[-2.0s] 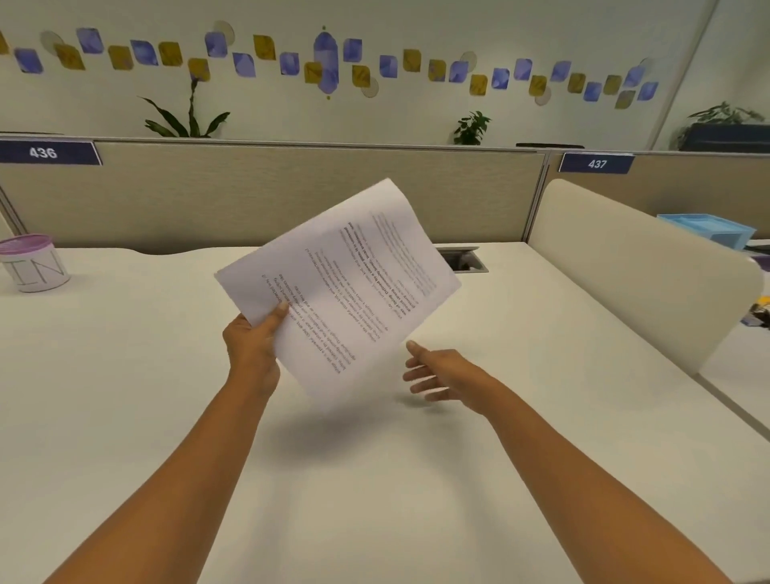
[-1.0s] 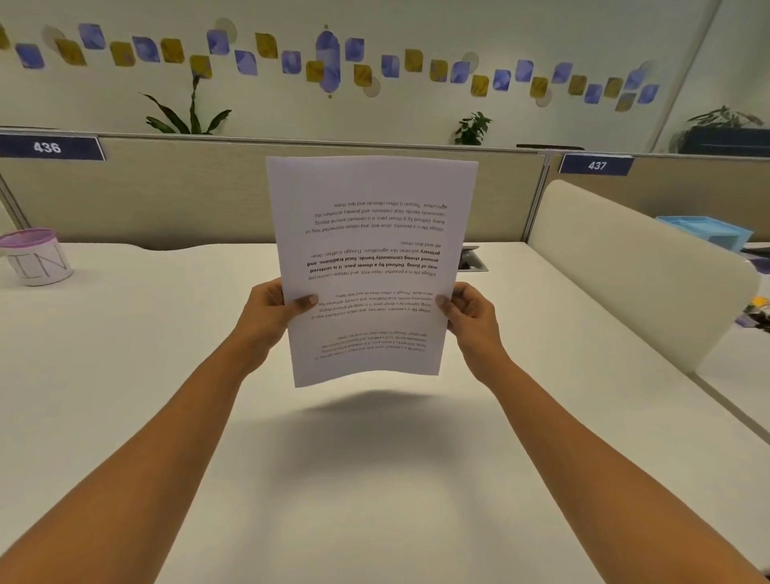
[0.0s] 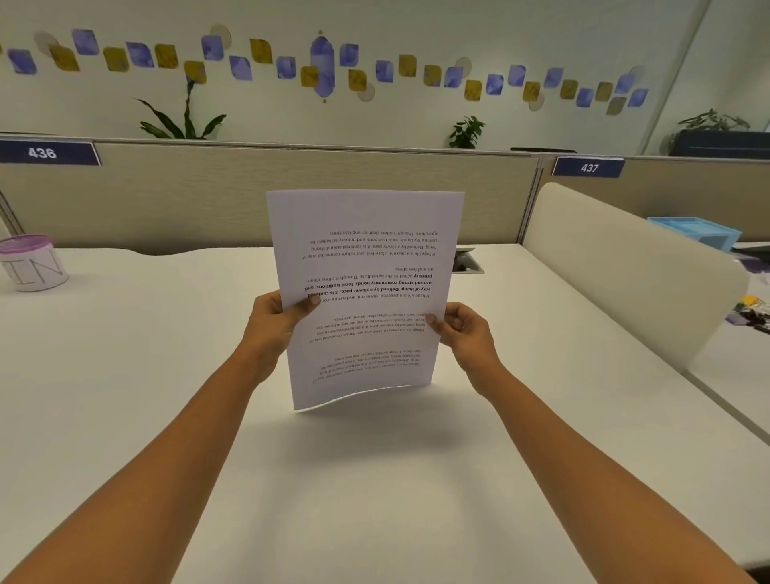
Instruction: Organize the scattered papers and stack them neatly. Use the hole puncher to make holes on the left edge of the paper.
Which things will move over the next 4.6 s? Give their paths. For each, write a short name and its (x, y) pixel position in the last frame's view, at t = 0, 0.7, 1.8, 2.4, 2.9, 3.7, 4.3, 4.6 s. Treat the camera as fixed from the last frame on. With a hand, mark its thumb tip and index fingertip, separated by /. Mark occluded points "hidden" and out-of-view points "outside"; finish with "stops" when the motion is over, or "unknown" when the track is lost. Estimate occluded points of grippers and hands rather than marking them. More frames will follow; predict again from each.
stack of printed white papers: (367, 299) (345, 284) (363, 331) (366, 324) (366, 302) (389, 325) (408, 330) (409, 329)
left hand: (318, 294)/(325, 288) (307, 298)/(304, 280) (280, 332)/(280, 317) (287, 332)/(288, 322) (321, 328)/(315, 317) (325, 356)/(314, 350) (278, 335)/(279, 331) (298, 319)/(298, 322)
right hand: (426, 313)/(430, 312) (427, 328)/(429, 314) (449, 322)/(451, 309) (453, 336)/(468, 340) (399, 348)/(393, 367) (424, 346)/(429, 323) (450, 346)/(451, 327) (449, 342)/(447, 324)

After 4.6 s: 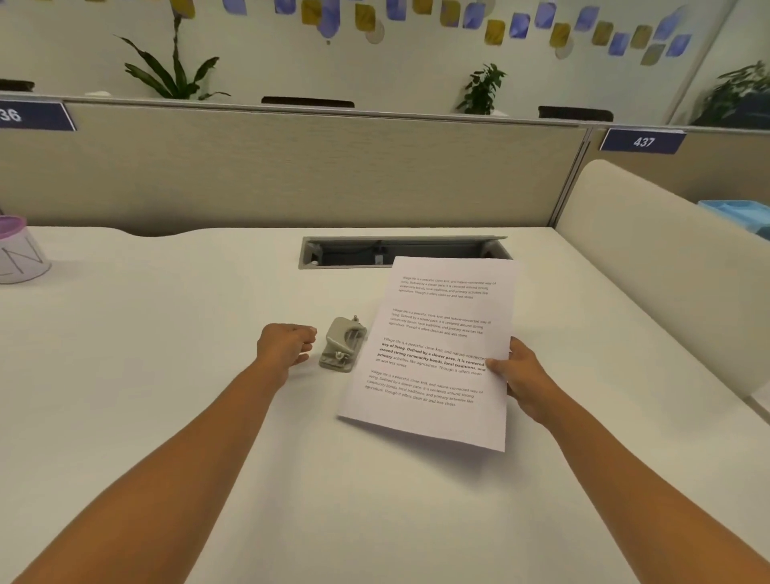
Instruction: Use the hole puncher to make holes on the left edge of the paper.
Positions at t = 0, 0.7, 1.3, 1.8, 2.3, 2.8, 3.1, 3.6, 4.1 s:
stack of printed white papers: (439, 343) (437, 343) (429, 335) (426, 317) (419, 315) (414, 319) (412, 324) (407, 329) (398, 347)
grey hole puncher: (343, 344) (345, 342) (323, 316) (324, 306) (336, 310) (331, 315) (330, 320) (329, 325) (327, 343)
left hand: (314, 332)/(313, 332) (343, 330)/(334, 330) (306, 308)/(306, 309) (308, 297)/(308, 291) (323, 302)/(321, 287) (322, 304)/(323, 289) (319, 307)/(321, 293) (317, 311)/(319, 298) (319, 330)/(318, 325)
right hand: (487, 363)/(483, 339) (485, 358)/(481, 337) (478, 344)/(474, 321) (480, 327)/(475, 307) (473, 325)/(468, 304) (467, 328)/(459, 308) (465, 333)/(456, 313) (461, 337)/(452, 316) (451, 353)/(439, 335)

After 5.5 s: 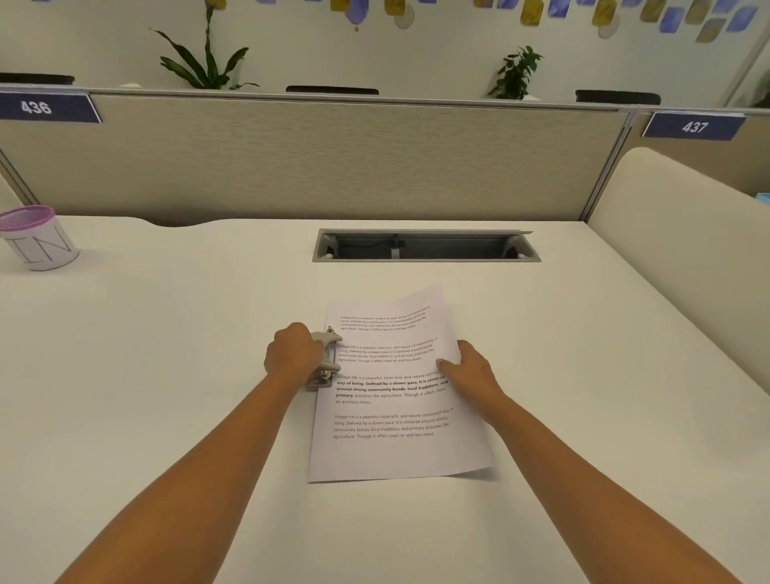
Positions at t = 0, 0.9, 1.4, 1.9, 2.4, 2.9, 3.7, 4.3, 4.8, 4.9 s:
left hand: (312, 343)/(306, 350) (312, 342)/(307, 346) (318, 341)/(313, 350) (336, 301)/(315, 296) (331, 310)/(319, 304) (329, 309)/(322, 308) (324, 313)/(323, 307) (325, 314)/(319, 296) (331, 311)/(321, 293) (333, 310)/(323, 293)
right hand: (441, 360)/(445, 348) (378, 356)/(397, 329) stops

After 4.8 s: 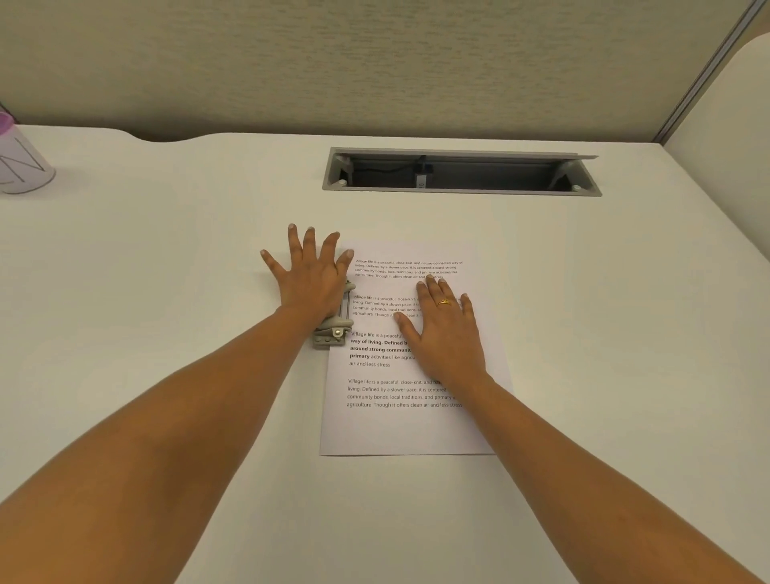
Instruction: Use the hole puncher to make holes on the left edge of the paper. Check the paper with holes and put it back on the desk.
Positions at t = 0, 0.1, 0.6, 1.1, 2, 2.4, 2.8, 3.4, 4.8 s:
stack of printed white papers: (410, 341) (411, 341) (412, 340) (411, 342) (412, 340) (413, 340) (414, 339) (415, 339) (426, 287)
grey hole puncher: (333, 319) (333, 320) (336, 321) (335, 320) (330, 312) (289, 312) (285, 314) (271, 319) (271, 319)
left hand: (344, 253)/(333, 231) (346, 252)/(335, 231) (360, 251)/(341, 227) (355, 246)/(338, 244) (329, 296)/(318, 287) (287, 292)/(273, 286) (285, 280)/(265, 271) (375, 298)/(343, 277) (363, 281)/(370, 264)
right hand: (399, 312)/(422, 279) (399, 313)/(422, 280) (400, 311)/(423, 278) (400, 311)/(422, 279) (401, 311)/(423, 278) (401, 311)/(423, 278) (401, 311)/(423, 278) (401, 311)/(423, 279) (498, 276)/(514, 267)

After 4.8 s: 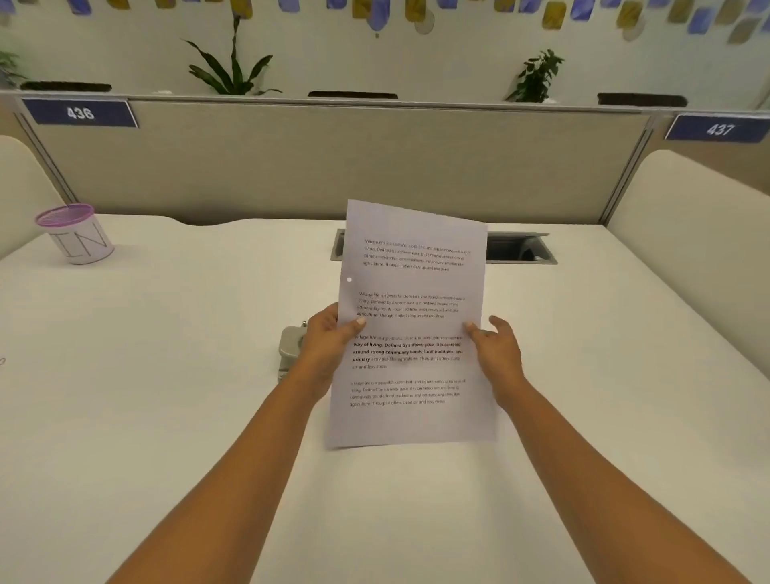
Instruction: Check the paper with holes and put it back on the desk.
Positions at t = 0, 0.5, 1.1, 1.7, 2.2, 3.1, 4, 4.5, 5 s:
stack of printed white papers: (413, 328) (429, 296) (431, 295) (426, 285) (451, 323) (437, 324) (464, 253) (449, 283) (425, 274)
left hand: (363, 320)/(369, 308) (377, 304)/(376, 293) (371, 304)/(374, 306) (358, 309)/(342, 282) (359, 337)/(354, 311) (367, 315)/(372, 309) (383, 316)/(373, 298) (386, 304)/(383, 294) (381, 289)/(382, 284)
right hand: (469, 319)/(484, 315) (497, 306)/(499, 308) (491, 343)/(514, 334) (511, 330)/(509, 316) (546, 331)/(542, 319) (491, 374)/(488, 397) (532, 288)/(524, 279) (519, 299)/(515, 286) (498, 358)/(512, 372)

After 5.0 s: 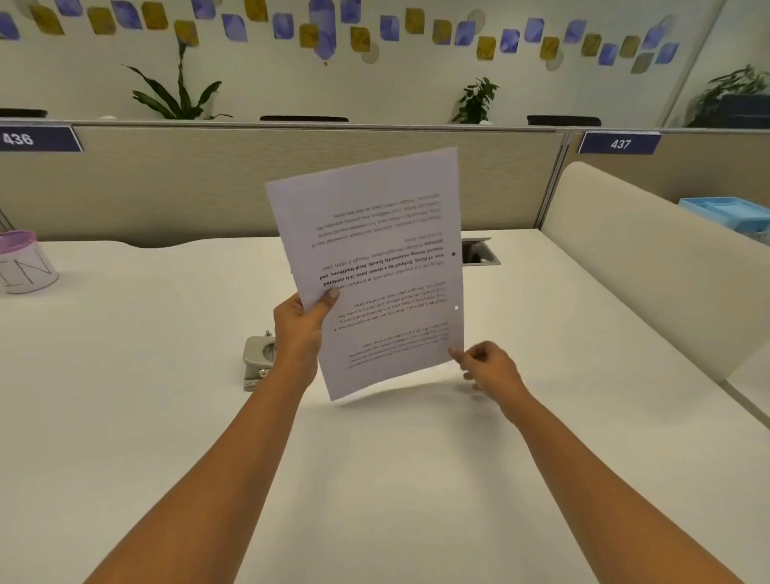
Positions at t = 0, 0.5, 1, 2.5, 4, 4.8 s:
stack of printed white papers: (378, 275) (358, 297) (392, 285) (388, 308) (410, 321) (409, 319)
left hand: (338, 290)/(338, 285) (336, 303)/(330, 284) (284, 303)/(279, 285) (342, 331)/(331, 317) (361, 333)/(357, 332) (356, 330)/(352, 330)
right hand: (449, 347)/(463, 359) (449, 337)/(453, 329) (495, 305)/(499, 296) (421, 347)/(417, 336) (448, 314)/(462, 305) (447, 310)/(461, 307)

